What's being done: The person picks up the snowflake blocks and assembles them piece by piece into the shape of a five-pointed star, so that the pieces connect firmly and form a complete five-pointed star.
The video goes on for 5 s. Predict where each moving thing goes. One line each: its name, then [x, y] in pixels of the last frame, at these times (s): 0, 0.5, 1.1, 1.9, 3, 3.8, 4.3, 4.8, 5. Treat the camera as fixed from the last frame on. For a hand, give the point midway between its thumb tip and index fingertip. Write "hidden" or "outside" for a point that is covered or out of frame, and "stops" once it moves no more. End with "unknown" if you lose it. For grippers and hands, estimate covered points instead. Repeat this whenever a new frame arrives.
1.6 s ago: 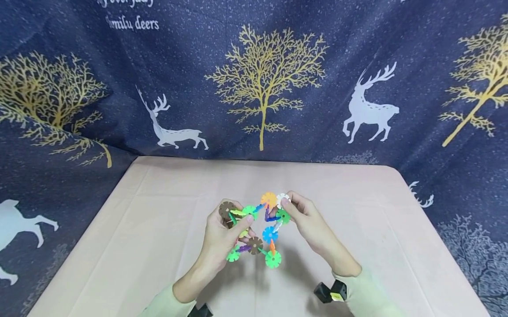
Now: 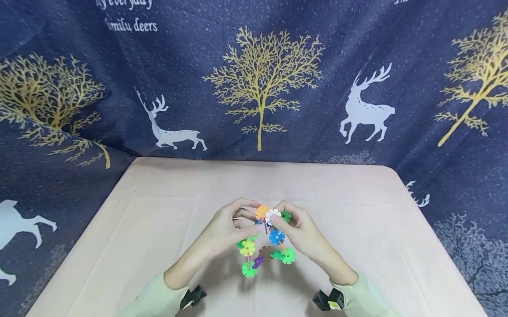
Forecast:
right hand: [271, 221] [273, 219] [270, 219] [271, 226] [271, 219] [273, 219] [278, 209] [284, 211] [284, 211]

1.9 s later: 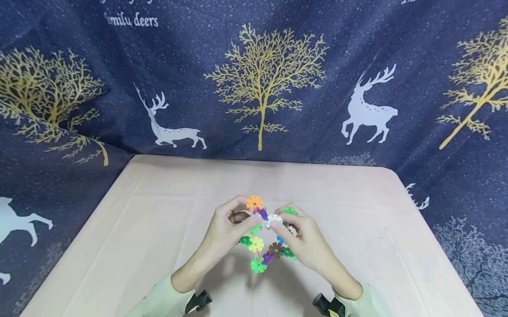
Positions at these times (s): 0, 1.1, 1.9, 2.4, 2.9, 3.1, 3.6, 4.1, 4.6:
right hand: [272, 228] [272, 221] [274, 221] [279, 210] [285, 212] [285, 212] [283, 209] [287, 206] [282, 215]

